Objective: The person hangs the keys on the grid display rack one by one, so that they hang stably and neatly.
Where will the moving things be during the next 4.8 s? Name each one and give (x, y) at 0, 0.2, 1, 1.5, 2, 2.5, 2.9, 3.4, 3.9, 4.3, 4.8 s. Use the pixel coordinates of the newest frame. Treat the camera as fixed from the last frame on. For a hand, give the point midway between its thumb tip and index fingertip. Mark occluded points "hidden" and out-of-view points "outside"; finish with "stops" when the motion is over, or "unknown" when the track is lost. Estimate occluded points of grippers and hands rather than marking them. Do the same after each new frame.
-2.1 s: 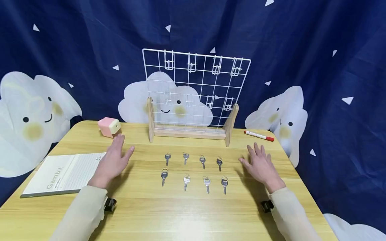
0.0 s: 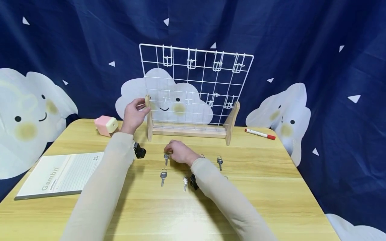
silver key with ring: (166, 158) (166, 159) (168, 160) (170, 150) (169, 143) (170, 135) (171, 126) (171, 111) (168, 92) (167, 81) (168, 69)
right hand: (165, 155) (165, 156) (167, 154) (167, 144) (168, 138) (169, 128) (169, 118) (171, 103) (168, 82) (167, 69) (168, 56)

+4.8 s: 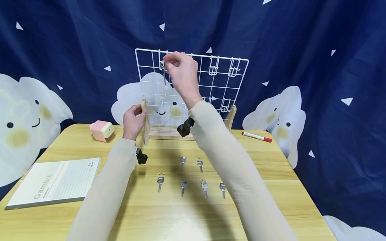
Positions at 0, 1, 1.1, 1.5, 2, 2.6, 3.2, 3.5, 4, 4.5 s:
right hand: (164, 60) (164, 63) (164, 65) (167, 90) (177, 128) (184, 146) (182, 155) stops

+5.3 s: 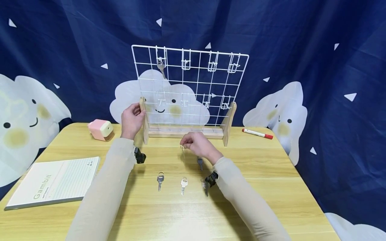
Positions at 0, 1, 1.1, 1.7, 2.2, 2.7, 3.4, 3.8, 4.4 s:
silver key with ring: (182, 151) (183, 143) (183, 141) (185, 131) (186, 125) (186, 118) (187, 106) (187, 98) (188, 78)
right hand: (182, 146) (182, 136) (182, 134) (184, 125) (185, 117) (186, 110) (187, 95) (188, 87) (192, 66)

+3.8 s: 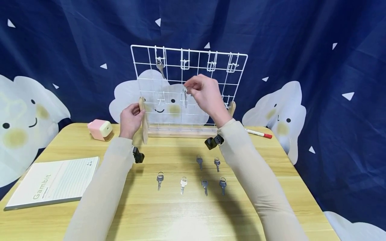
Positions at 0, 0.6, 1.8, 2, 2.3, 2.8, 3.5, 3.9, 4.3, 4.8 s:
silver key with ring: (186, 98) (187, 77) (184, 72) stops
right hand: (187, 86) (191, 66) (188, 65) (191, 74) (190, 95) (193, 118) (200, 144) (199, 152) (197, 157) (197, 158)

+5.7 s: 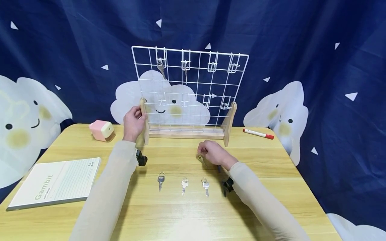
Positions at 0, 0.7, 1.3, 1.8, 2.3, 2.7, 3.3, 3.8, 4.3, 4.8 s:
silver key with ring: (201, 160) (203, 156) (202, 147) (208, 134) (208, 123) (209, 114) (212, 91) (215, 76) (213, 75) (212, 73)
right hand: (200, 154) (203, 149) (203, 141) (208, 129) (210, 115) (211, 106) (216, 81) (219, 64) (218, 66) (219, 84)

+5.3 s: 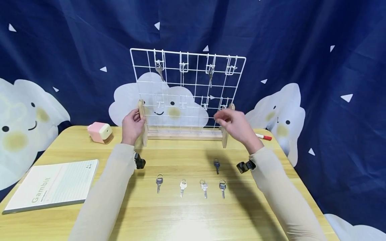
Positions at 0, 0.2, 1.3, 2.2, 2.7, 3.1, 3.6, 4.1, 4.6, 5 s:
silver key with ring: (217, 165) (217, 165) (217, 166) (219, 167) (219, 164) (217, 159) (218, 148) (221, 133) (226, 117) (229, 110)
right hand: (215, 118) (216, 129) (215, 160) (216, 162) (218, 158) (219, 154) (220, 142) (222, 126) (228, 110) (230, 102)

